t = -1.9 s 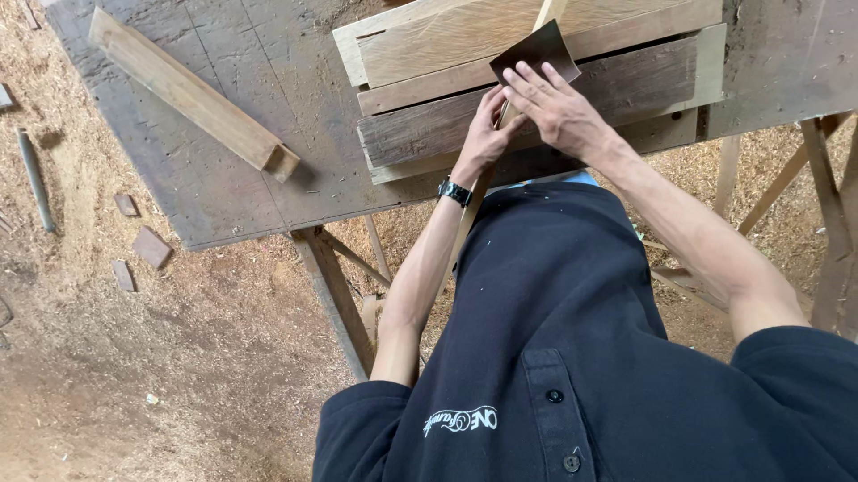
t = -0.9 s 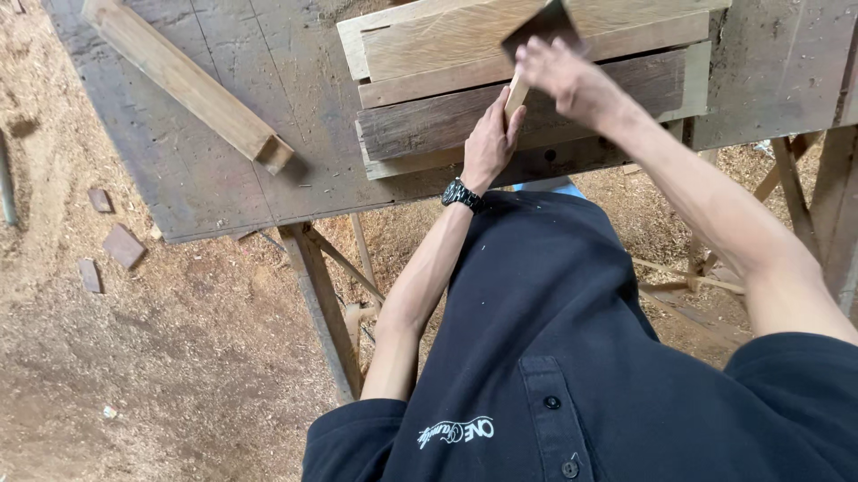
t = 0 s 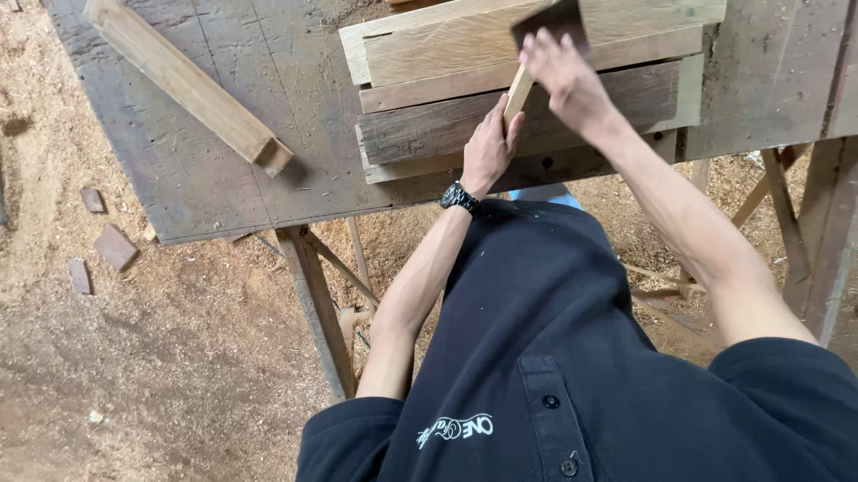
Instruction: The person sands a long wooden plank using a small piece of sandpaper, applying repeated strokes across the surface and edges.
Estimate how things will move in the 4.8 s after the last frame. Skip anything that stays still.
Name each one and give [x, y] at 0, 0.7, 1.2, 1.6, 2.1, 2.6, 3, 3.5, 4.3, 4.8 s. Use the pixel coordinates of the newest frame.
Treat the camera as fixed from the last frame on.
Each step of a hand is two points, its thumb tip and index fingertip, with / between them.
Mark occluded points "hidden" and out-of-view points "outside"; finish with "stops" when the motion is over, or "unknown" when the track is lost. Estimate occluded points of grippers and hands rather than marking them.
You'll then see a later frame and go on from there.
long light wooden plank: [517, 98] [516, 97] [515, 104] [523, 87] [523, 88] [522, 89] [524, 86] [523, 86] [519, 84] [526, 79]
small dark sandpaper sheet: [551, 29] [549, 55] [547, 71] [562, 34] [557, 52] [555, 57] [570, 30] [570, 20] outside outside
right hand: [549, 71]/[523, 53] [557, 85]/[524, 62] [543, 105]/[521, 77] [547, 66]/[538, 30] [545, 75]/[536, 48] [539, 83]/[536, 56] [551, 54]/[545, 22] [554, 44]/[540, 18] [537, 8]/outside [564, 1]/outside

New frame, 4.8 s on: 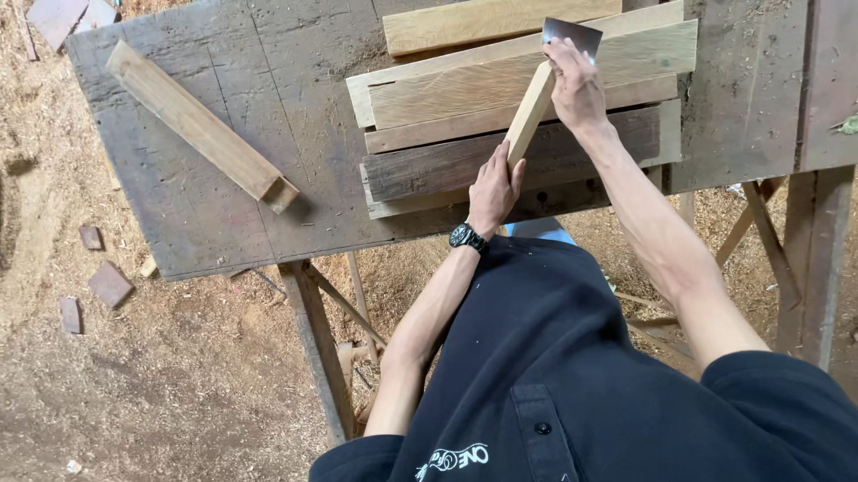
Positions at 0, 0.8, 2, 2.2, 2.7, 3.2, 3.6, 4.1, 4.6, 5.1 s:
small dark sandpaper sheet: [571, 42] [564, 66] [554, 62] [562, 35] [556, 40] [552, 46] [548, 45] [542, 47] [544, 50] [552, 53]
right hand: [555, 63]/[544, 49] [543, 77]/[533, 64] [540, 82]/[534, 73] [549, 57]/[542, 44] [551, 55]/[543, 45] [541, 69]/[538, 58] [555, 40]/[555, 44] [552, 39]/[556, 54] [549, 41]/[545, 54] [548, 38]/[547, 55]

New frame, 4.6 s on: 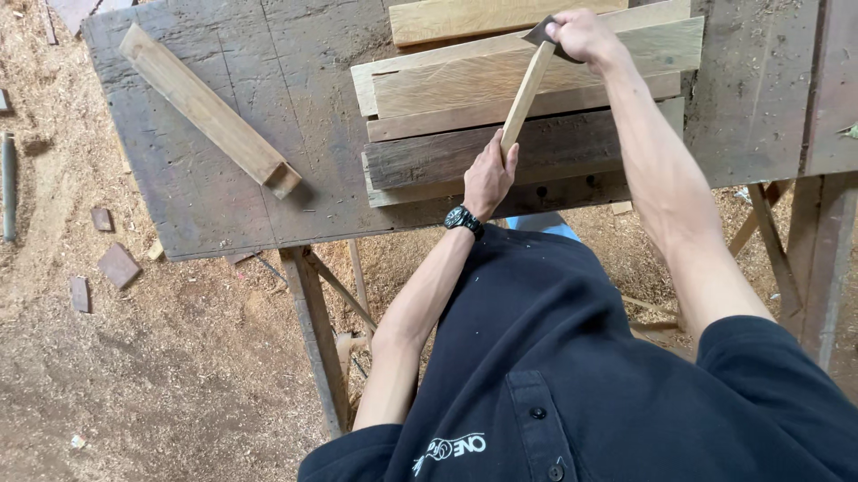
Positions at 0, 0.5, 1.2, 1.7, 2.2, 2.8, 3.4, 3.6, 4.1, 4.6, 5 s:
long light wooden plank: [517, 115] [517, 116] [519, 112] [515, 112] [512, 117] [480, 156] [490, 164] [486, 161] [494, 154] [504, 134] [503, 133]
small dark sandpaper sheet: [547, 35] [554, 38] [553, 38] [555, 39] [565, 51] [617, 123] [622, 130] [619, 135] [618, 125] [536, 48] [547, 62]
left hand: [517, 148]/[500, 131] [516, 148]/[500, 129] [517, 144]/[502, 126] [514, 143]/[499, 127] [512, 143]/[498, 128] [462, 141]/[462, 142] [479, 135]/[474, 129] [476, 138]/[468, 129] [481, 142]/[490, 120] [496, 145]/[500, 114] [485, 143]/[503, 113]
right hand: [552, 26]/[548, 39] [551, 23]/[550, 40] [552, 19]/[554, 35] [552, 19]/[550, 34] [577, 30]/[569, 42] [640, 115]/[633, 123] [638, 124]/[628, 134] [634, 128]/[625, 141] [626, 125]/[617, 130] [537, 62]/[536, 45] [519, 82]/[522, 58]

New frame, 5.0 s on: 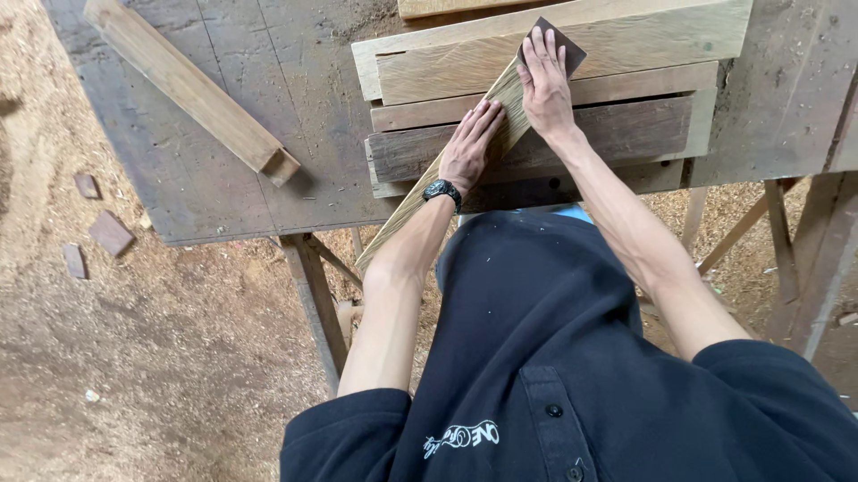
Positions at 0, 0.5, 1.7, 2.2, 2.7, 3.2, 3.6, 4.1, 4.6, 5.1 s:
small dark sandpaper sheet: [554, 47] [552, 70] [551, 52] [553, 66] [554, 78] [562, 69] [562, 62] [565, 67] stops
right hand: [521, 68]/[525, 39] [524, 83]/[524, 56] [523, 65]/[528, 36] [525, 79]/[530, 49] [526, 93]/[531, 64] [538, 85]/[536, 62] [542, 78]/[540, 57] [548, 85]/[546, 65] [548, 83]/[546, 59] [547, 80]/[544, 56]

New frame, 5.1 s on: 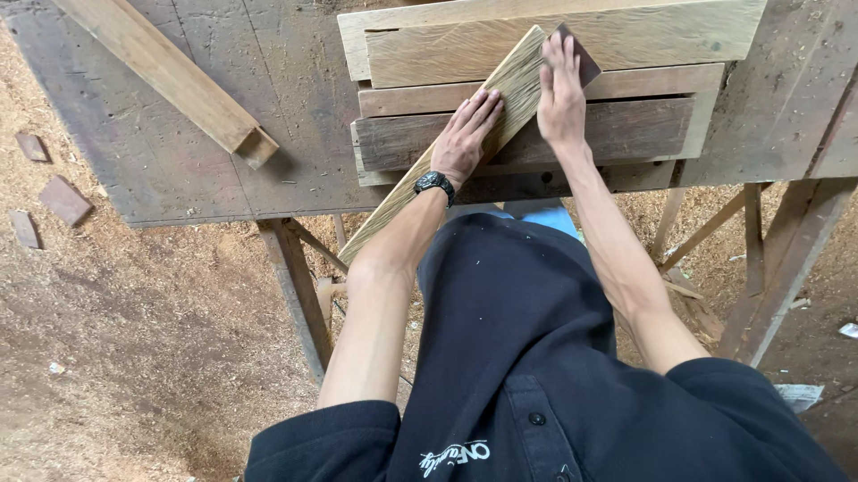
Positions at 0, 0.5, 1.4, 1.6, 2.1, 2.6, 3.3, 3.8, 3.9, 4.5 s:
small dark sandpaper sheet: [572, 55] [574, 44] [562, 38] [552, 22] [561, 25] [561, 34] [550, 89] [556, 78] [564, 64] [583, 35]
right hand: [546, 66]/[544, 38] [559, 51]/[562, 31] [563, 47]/[556, 54] [554, 26]/[550, 45] [538, 56]/[530, 26] [534, 60]/[534, 27] [525, 105]/[525, 77] [530, 93]/[534, 64] [533, 80]/[538, 51] [553, 51]/[557, 23]

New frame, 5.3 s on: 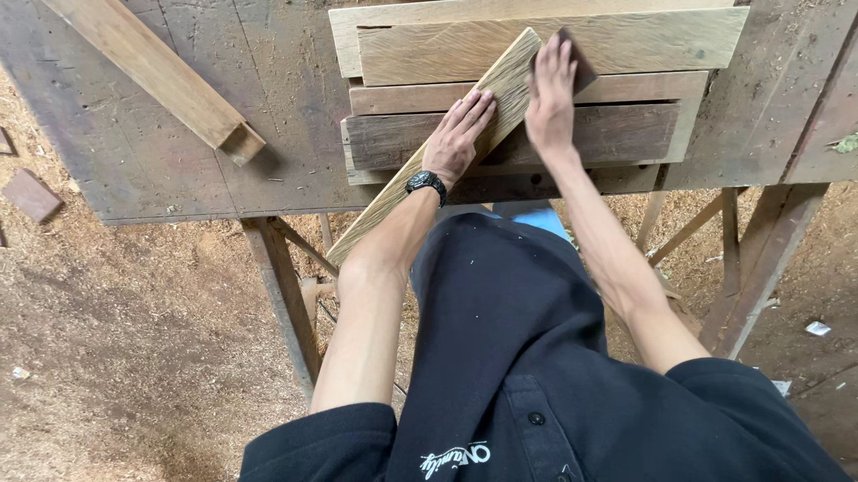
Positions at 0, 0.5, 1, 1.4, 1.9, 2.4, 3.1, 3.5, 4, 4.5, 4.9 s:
long light wooden plank: [492, 129] [494, 123] [495, 124] [495, 122] [497, 121] [417, 161] [431, 160] [440, 158] [422, 164] [409, 178] [408, 178]
small dark sandpaper sheet: [566, 62] [574, 31] [567, 44] [554, 20] [551, 18] [536, 96] [523, 62] [554, 98] [578, 195] [443, 166] [444, 167]
left hand: [468, 126]/[493, 97] [469, 124]/[493, 96] [470, 125]/[494, 97] [474, 126]/[494, 96] [472, 122]/[495, 93] [476, 127]/[497, 100] [425, 225]/[368, 180] [410, 245]/[372, 179] [409, 245]/[385, 187] stops
right hand: [535, 71]/[547, 38] [556, 58]/[562, 32] [538, 59]/[543, 31] [524, 36]/[530, 4] [519, 37]/[525, 7] [508, 111]/[511, 84] [496, 88]/[493, 56] [566, 99]/[560, 75] [594, 188]/[582, 167] [457, 185]/[422, 181] [450, 187]/[419, 180]

